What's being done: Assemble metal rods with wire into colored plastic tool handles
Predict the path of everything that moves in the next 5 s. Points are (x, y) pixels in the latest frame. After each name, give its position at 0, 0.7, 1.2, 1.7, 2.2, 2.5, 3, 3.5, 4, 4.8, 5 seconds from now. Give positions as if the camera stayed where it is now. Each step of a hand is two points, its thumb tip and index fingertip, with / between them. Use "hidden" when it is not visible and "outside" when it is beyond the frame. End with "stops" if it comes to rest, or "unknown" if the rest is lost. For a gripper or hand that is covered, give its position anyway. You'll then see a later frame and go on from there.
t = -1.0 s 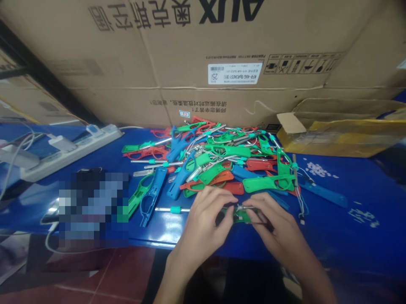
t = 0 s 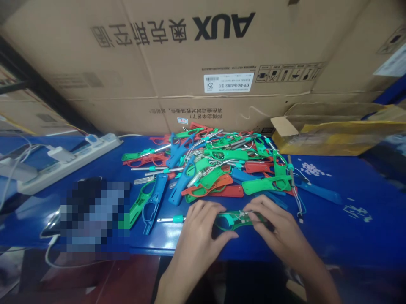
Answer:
thin screwdriver: (261, 224) (259, 222) (260, 226) (261, 229) (262, 233) (264, 227) (261, 231) (257, 234) (261, 234) (253, 247) (245, 242)
left hand: (236, 233)/(229, 213) (236, 232)/(226, 217) (235, 233)/(226, 217) (235, 231)/(226, 216) (237, 233)/(228, 216) (237, 233)/(228, 216) (236, 232)/(228, 217) (235, 233)/(225, 216) (229, 227)/(228, 213) (234, 228)/(227, 216) (232, 228)/(226, 216)
right hand: (253, 215)/(244, 216) (249, 214)/(241, 211) (250, 217)/(248, 218) (254, 216)/(245, 215) (259, 213)/(247, 216) (258, 212)/(246, 217) (254, 214)/(245, 217) (256, 220)/(247, 216) (257, 217)/(246, 204) (250, 224)/(244, 212) (240, 226)/(236, 215)

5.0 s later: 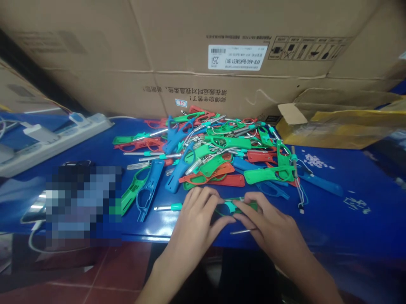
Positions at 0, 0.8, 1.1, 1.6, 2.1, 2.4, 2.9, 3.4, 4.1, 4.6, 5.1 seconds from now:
green plastic handle cover: (265, 175) (265, 175) (258, 174) (257, 179) (258, 205) (249, 203) (242, 202) (241, 203) (243, 206) stops
thin screwdriver: (244, 231) (266, 225) (260, 210) (252, 188) (330, 247) hidden hidden hidden (266, 218) hidden hidden
left hand: (232, 216)/(226, 205) (230, 214)/(227, 200) (225, 211)/(221, 189) (202, 201)/(208, 190) (214, 217)/(213, 190) (205, 202)/(215, 190) (204, 202)/(212, 194) (206, 203)/(214, 196) (206, 202)/(215, 197) (208, 203)/(215, 196) (220, 217)/(225, 184)
right hand: (240, 216)/(236, 204) (261, 198)/(247, 184) (250, 179)/(243, 162) (249, 188)/(246, 174) (285, 214)/(287, 198) (277, 209)/(274, 191) (260, 208)/(262, 193) (259, 207)/(261, 193) (264, 213)/(262, 197) (277, 230)/(256, 210) (277, 223)/(255, 211)

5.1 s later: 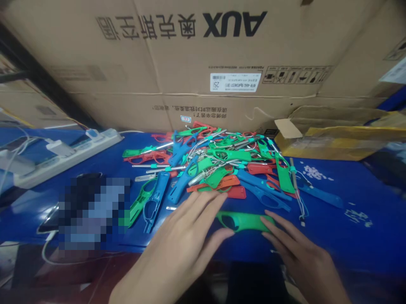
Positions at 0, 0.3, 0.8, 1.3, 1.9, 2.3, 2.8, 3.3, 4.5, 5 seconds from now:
green plastic handle cover: (246, 221) (246, 221) (246, 224) (245, 223) (243, 221) (246, 224) (255, 208) (252, 215) (248, 223) (247, 222)
left hand: (223, 229)/(227, 197) (212, 217)/(216, 211) (213, 215)/(216, 212) (213, 217)/(215, 213) (209, 215)/(212, 213) (208, 216)/(217, 216) (213, 224)/(216, 213) (206, 225)/(215, 220) (218, 229)/(220, 214) (210, 222)/(221, 214)
right hand: (279, 236)/(257, 223) (276, 234)/(262, 215) (268, 236)/(262, 217) (265, 233)/(257, 215) (263, 230)/(255, 216) (266, 229)/(258, 214) (271, 222)/(270, 205) (269, 228)/(265, 215) (269, 230)/(264, 214) (266, 228)/(262, 214)

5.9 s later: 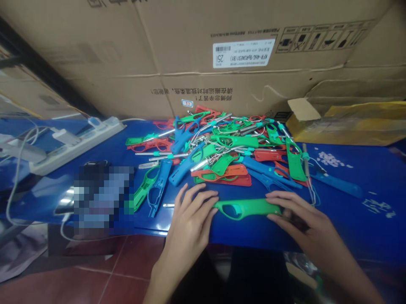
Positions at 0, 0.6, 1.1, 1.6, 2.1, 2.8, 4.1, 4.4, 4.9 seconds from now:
green lighter body with metal rod: (232, 210) (231, 211) (232, 208) (234, 210) (235, 210) (231, 211) (228, 219) (231, 214) (228, 223)
green plastic handle cover: (249, 207) (248, 207) (249, 205) (251, 206) (252, 207) (246, 208) (238, 222) (244, 221) (240, 234)
thin screwdriver: hidden hidden hidden hidden (270, 212) (267, 219) (258, 263) (269, 277) (299, 252)
left hand: (212, 208)/(222, 200) (213, 206)/(223, 199) (214, 206)/(223, 197) (216, 205)/(225, 198) (218, 206)/(224, 197) (219, 210)/(225, 198) (220, 214)/(231, 209) (221, 228)/(234, 214) (223, 221)/(241, 211)
right hand: (269, 216)/(266, 207) (268, 215)/(263, 199) (268, 212)/(261, 197) (272, 211)/(260, 199) (274, 210)/(263, 201) (270, 213)/(256, 201) (259, 231)/(242, 221) (256, 227)/(243, 217) (236, 249)/(220, 229)

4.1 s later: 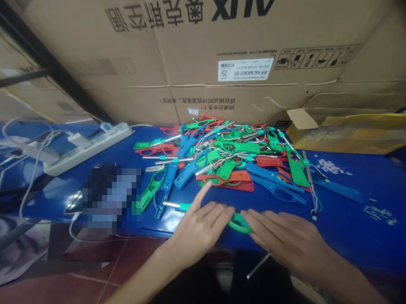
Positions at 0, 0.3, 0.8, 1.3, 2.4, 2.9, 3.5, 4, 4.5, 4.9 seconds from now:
green lighter body with metal rod: (232, 220) (235, 215) (233, 222) (236, 242) (243, 237) (254, 243) (227, 233) (217, 200) (219, 199) (218, 195)
green plastic handle cover: (242, 223) (247, 223) (244, 233) (234, 253) (240, 243) (252, 251) (222, 266) (216, 219) (214, 218) (216, 213)
thin screwdriver: (261, 263) (273, 276) (300, 250) (332, 218) (281, 221) (293, 233) (383, 232) (397, 218) (380, 203) (404, 207)
left hand: (224, 216)/(234, 211) (225, 228)/(238, 213) (228, 218)/(244, 211) (248, 243)/(246, 261) (257, 240)/(259, 246) (262, 251)/(256, 231) (235, 233)/(240, 216) (216, 184)/(227, 180) (224, 183)/(227, 174) (217, 178)/(226, 174)
right hand: (262, 231)/(245, 222) (259, 228)/(246, 218) (240, 249)/(224, 229) (286, 196)/(263, 182) (246, 230)/(241, 226) (252, 244)/(243, 236) (355, 219)/(356, 219) (368, 215)/(365, 212) (365, 198)/(370, 211) (372, 198)/(373, 196)

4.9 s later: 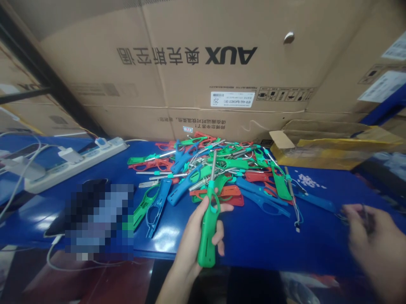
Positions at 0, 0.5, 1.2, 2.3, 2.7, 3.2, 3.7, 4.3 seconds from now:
green lighter body with metal rod: (211, 211) (202, 212) (193, 203) (192, 205) (192, 204) (199, 201) (188, 200) (187, 197)
green plastic handle cover: (209, 230) (204, 230) (199, 211) (198, 214) (199, 214) (207, 211) (194, 217) (193, 208)
thin screwdriver: (367, 217) (248, 234) (244, 242) (239, 240) (236, 227) (240, 226) (247, 218) (244, 235)
left hand: (210, 194)/(219, 190) (211, 203)/(213, 197) (208, 201)/(198, 189) (211, 206)/(199, 191) (214, 208)/(200, 194) (219, 208)/(219, 198) (189, 200)/(206, 198) (184, 198)/(203, 200)
right hand: (343, 210)/(344, 209) (225, 222)/(223, 229) (220, 238)/(219, 244) (216, 234)/(217, 242) (214, 236)/(217, 229) (224, 229)/(220, 227) (249, 212)/(237, 205) (244, 232)/(248, 243)

